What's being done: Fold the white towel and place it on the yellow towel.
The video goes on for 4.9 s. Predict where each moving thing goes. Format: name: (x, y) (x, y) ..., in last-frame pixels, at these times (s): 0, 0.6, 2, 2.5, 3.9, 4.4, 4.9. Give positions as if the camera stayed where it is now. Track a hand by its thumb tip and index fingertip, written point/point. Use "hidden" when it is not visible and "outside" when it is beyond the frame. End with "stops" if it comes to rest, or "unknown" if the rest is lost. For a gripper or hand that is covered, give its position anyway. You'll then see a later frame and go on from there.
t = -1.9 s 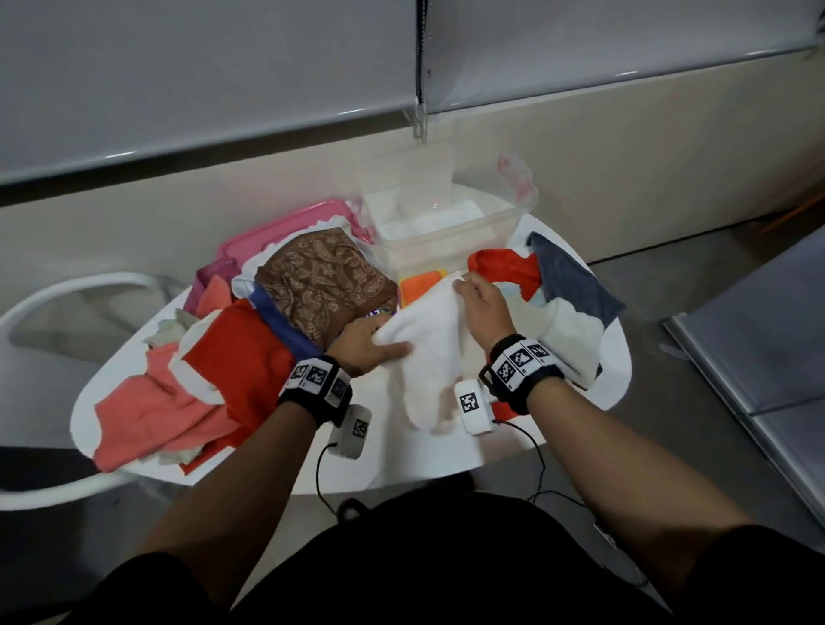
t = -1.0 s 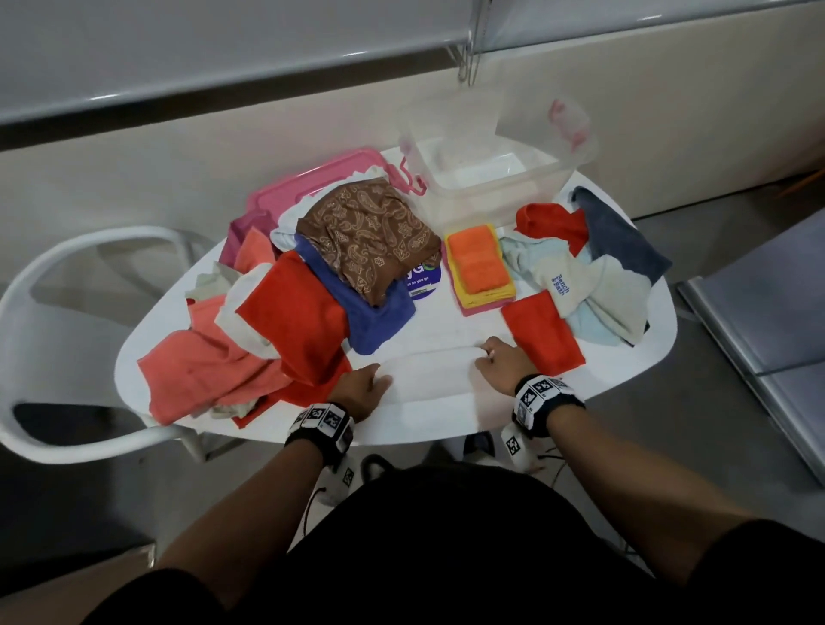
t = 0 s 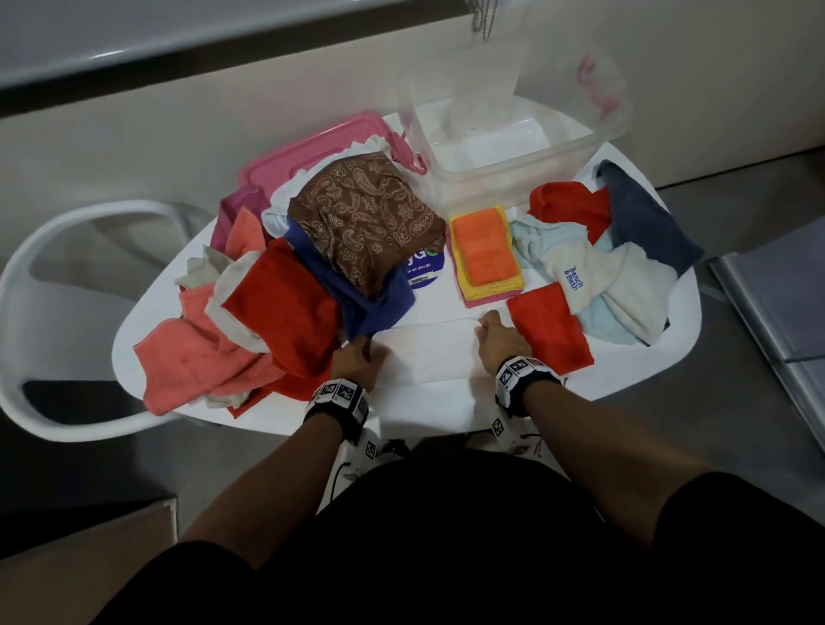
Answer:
white towel: (425, 352) (432, 356) (436, 368) (443, 362) (450, 356) (444, 369) (443, 363)
left hand: (384, 347)/(373, 356) (387, 364)/(367, 357) (414, 397)/(396, 378) (413, 379)/(423, 365) (435, 375)/(412, 378) (430, 396)/(414, 395) (431, 388)/(413, 380)
right hand: (481, 325)/(487, 323) (497, 363)/(493, 348) (446, 437)/(435, 398) (445, 403)/(447, 380) (464, 376)/(467, 364) (459, 389)/(466, 387) (468, 378)/(478, 367)

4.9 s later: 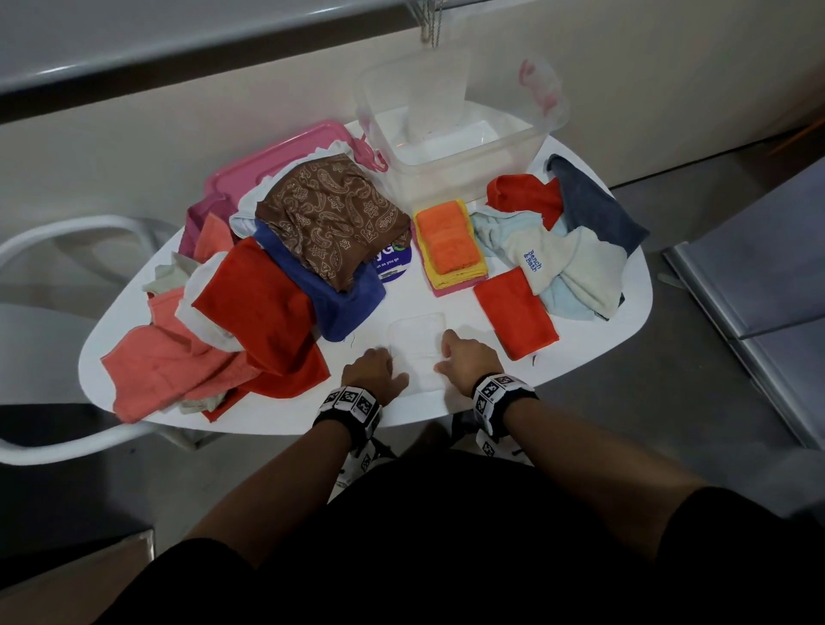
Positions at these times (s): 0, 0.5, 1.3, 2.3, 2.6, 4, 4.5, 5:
white towel: (416, 350) (417, 353) (413, 331) (395, 340) (388, 349) (468, 227) (454, 230) (463, 225)
left hand: (407, 375)/(388, 369) (405, 400)/(415, 370) (394, 322)/(377, 338) (381, 335)/(382, 327) (379, 318)/(379, 332) (467, 206)/(460, 201) (470, 230)/(453, 205) (483, 217)/(463, 190)
right hand: (441, 362)/(450, 351) (456, 388)/(438, 354) (430, 318)/(440, 335) (396, 335)/(404, 328) (388, 341)/(392, 319) (487, 237)/(483, 233) (530, 243)/(525, 234) (527, 266)/(550, 231)

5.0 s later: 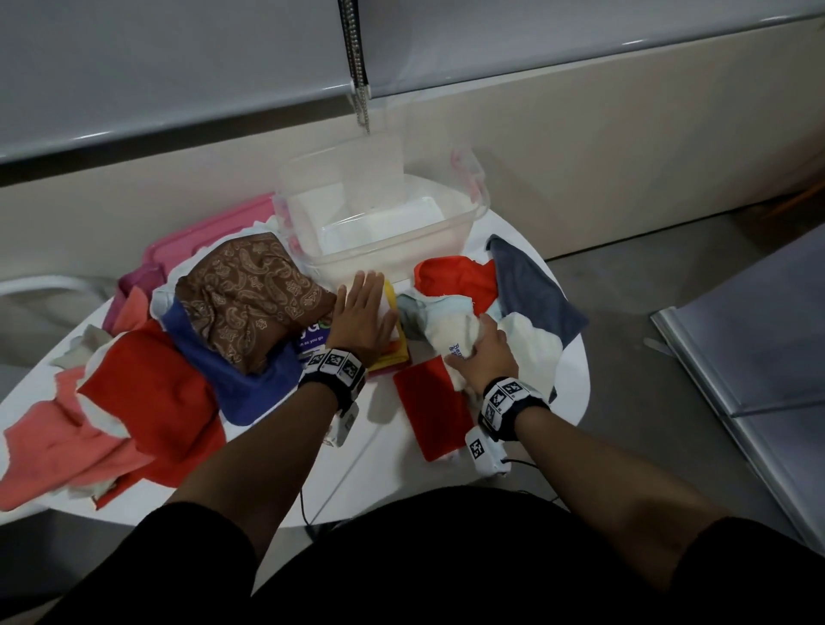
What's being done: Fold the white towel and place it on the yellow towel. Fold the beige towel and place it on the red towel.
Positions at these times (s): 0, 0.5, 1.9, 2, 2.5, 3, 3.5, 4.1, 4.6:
beige towel with blue logo: (503, 345) (475, 330) (328, 438) (332, 442) (323, 448) (280, 373) (307, 454) (327, 440) (332, 459)
left hand: (393, 308)/(380, 277) (413, 381)/(416, 378) (237, 453)/(227, 447) (246, 465)/(231, 456) (212, 444)/(212, 445) (125, 394)/(112, 357) (170, 449)/(184, 422) (225, 495)/(220, 509) (224, 484)/(227, 483)
right hand: (447, 357)/(476, 319) (474, 324)/(484, 323) (365, 432)/(379, 417) (365, 436)/(375, 440) (372, 438)/(366, 431) (355, 358)/(349, 352) (367, 403)/(367, 403) (390, 481)/(388, 486) (392, 447)/(385, 441)

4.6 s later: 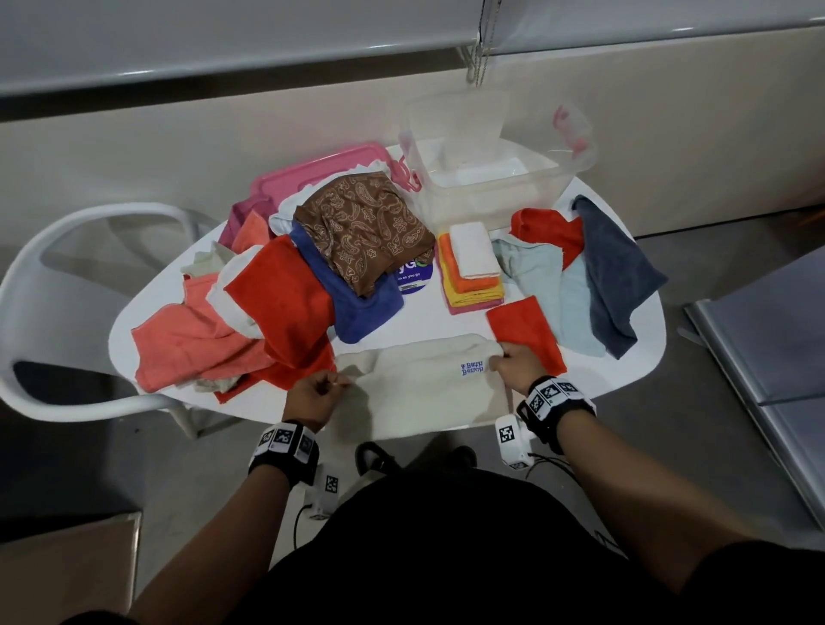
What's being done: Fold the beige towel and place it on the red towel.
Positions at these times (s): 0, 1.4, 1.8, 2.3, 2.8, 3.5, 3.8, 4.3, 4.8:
left hand: (340, 388)/(347, 385) (348, 356)/(332, 357) (363, 366)/(370, 356) (364, 370)/(348, 342) (363, 395)/(343, 393) (344, 383)/(332, 372) (381, 365)/(375, 355) (394, 356)/(397, 345) (392, 361)/(382, 355)
right hand: (494, 368)/(485, 364) (471, 371)/(464, 360) (472, 388)/(463, 346) (468, 405)/(460, 361) (481, 397)/(460, 358) (485, 413)/(489, 394) (472, 386)/(477, 386) (436, 396)/(441, 388) (422, 413)/(437, 408)

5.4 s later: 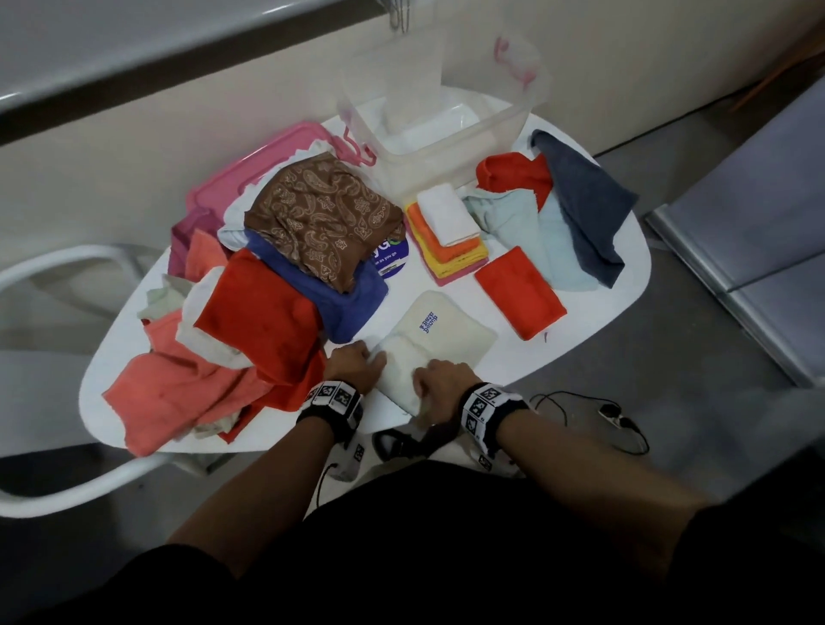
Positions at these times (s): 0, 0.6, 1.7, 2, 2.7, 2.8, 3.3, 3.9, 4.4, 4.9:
beige towel with blue logo: (431, 349) (437, 334) (448, 328) (464, 337) (542, 277) (546, 279) (534, 284) (534, 287) (547, 266) (565, 262)
light blue towel: (527, 233) (527, 233) (527, 233) (527, 233) (527, 233) (527, 233) (527, 233) (522, 221) (567, 204) (575, 223)
left hand: (385, 350)/(366, 364) (388, 358)/(398, 330) (436, 315)/(399, 309) (459, 328)/(437, 317) (519, 254)/(508, 240) (525, 256)/(511, 238) (514, 280)/(480, 274) (536, 294)/(491, 304) (541, 279)/(506, 284) (547, 271)/(524, 274)
right hand: (418, 425)/(423, 394) (447, 355)/(441, 345) (476, 327)/(496, 314) (482, 346)/(486, 306) (561, 284)/(555, 274) (556, 293)/(555, 276) (548, 302)/(564, 306) (546, 263)/(552, 259) (616, 162)/(624, 170) (595, 231)/(601, 226)

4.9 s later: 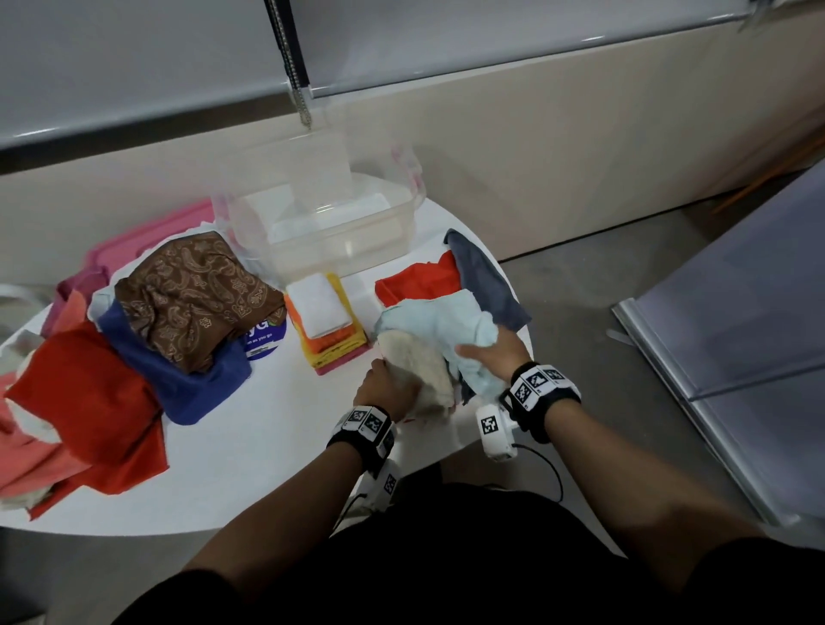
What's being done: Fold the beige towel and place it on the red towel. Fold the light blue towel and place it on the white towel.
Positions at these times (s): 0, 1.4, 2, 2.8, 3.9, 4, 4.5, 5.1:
beige towel with blue logo: (418, 374) (382, 324) stops
light blue towel: (449, 330) (422, 377) (289, 412) (246, 454) (257, 462) (255, 462) (242, 467) (220, 474)
left hand: (404, 379)/(389, 376) (347, 367)/(344, 359) (259, 386)/(243, 376) (177, 534)/(200, 511) (290, 419)/(286, 408) (287, 418)/(289, 402) (270, 403)/(273, 400) (231, 433)/(221, 433)
right hand: (456, 345)/(473, 338) (397, 332)/(413, 339) (288, 387)/(283, 379) (327, 487)/(304, 488) (327, 428)/(330, 430) (326, 427)/(322, 414) (285, 400)/(278, 410) (260, 405)/(268, 399)

